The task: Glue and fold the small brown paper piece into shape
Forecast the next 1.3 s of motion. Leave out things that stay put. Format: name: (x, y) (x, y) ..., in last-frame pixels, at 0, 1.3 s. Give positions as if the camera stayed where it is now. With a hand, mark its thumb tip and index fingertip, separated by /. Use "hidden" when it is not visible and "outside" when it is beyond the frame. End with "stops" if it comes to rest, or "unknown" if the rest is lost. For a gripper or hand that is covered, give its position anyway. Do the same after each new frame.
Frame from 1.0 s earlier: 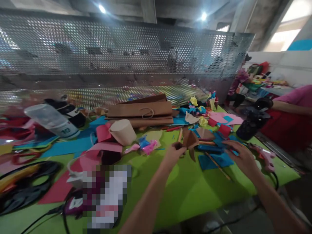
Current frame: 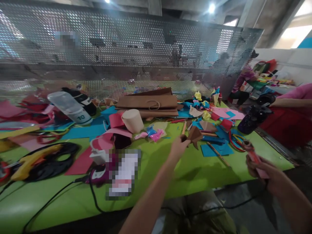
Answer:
small brown paper piece: (195, 135) (203, 154)
left hand: (190, 141)/(189, 142) (195, 155)/(198, 150)

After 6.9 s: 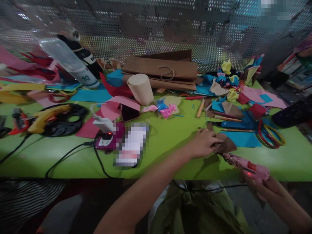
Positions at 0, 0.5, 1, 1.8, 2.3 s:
pink hot glue gun: hidden hidden (264, 171) (263, 172) (250, 169)

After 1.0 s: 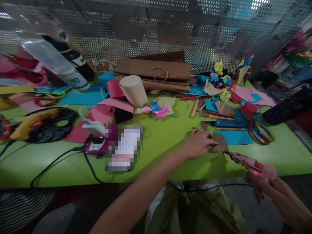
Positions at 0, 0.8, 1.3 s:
pink hot glue gun: (256, 168) (255, 169) (242, 166)
right hand: (252, 176)/(262, 194) (251, 177)/(256, 193) (237, 175)/(244, 189)

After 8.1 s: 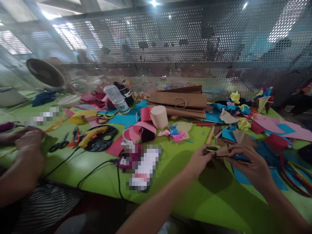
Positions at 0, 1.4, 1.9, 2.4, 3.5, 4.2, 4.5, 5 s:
left hand: (218, 154)/(217, 150) (225, 160)/(216, 157) (225, 159)/(214, 155) (224, 161)/(216, 157) (223, 161)/(218, 156) (223, 159)/(217, 154) (221, 158)/(217, 155) (219, 158)/(217, 155)
right hand: (228, 157)/(230, 158) (229, 160)/(234, 162) (228, 158)/(234, 160) (229, 156)/(234, 159) (227, 155)/(230, 152) (228, 156)/(230, 152) (230, 157)/(232, 155) (231, 156)/(234, 147)

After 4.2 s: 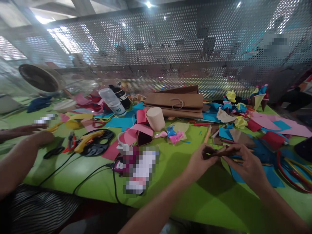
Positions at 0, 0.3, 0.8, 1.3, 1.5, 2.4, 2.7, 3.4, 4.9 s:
left hand: (219, 158)/(214, 154) (218, 158)/(214, 155) (215, 158)/(213, 155) (217, 159)/(215, 154) (217, 159)/(215, 155) (218, 160)/(215, 164) (216, 158)/(215, 164) (214, 159)/(215, 163) (211, 156)/(214, 154)
right hand: (224, 155)/(227, 151) (226, 156)/(228, 154) (227, 155)/(229, 146) (225, 155)/(225, 156) (223, 156)/(222, 155) (224, 155)/(222, 156) (226, 155)/(225, 156) (225, 155)/(224, 156) (218, 159)/(213, 154)

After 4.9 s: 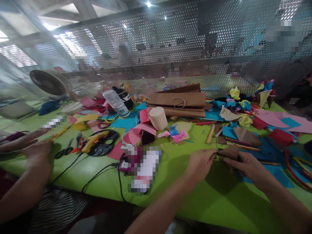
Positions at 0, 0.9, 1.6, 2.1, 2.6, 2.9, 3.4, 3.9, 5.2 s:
left hand: (215, 156)/(218, 153) (216, 156)/(220, 149) (216, 156)/(221, 150) (216, 157)/(222, 150) (215, 158)/(220, 146) (216, 159)/(222, 149) (216, 156)/(220, 153) (216, 155)/(219, 156) (218, 156)/(223, 151)
right hand: (222, 159)/(217, 153) (221, 159)/(216, 152) (225, 155)/(222, 150) (223, 157)/(220, 152) (221, 158)/(217, 155) (221, 157)/(220, 158) (225, 153)/(224, 153) (224, 154)/(221, 152) (221, 156)/(218, 153)

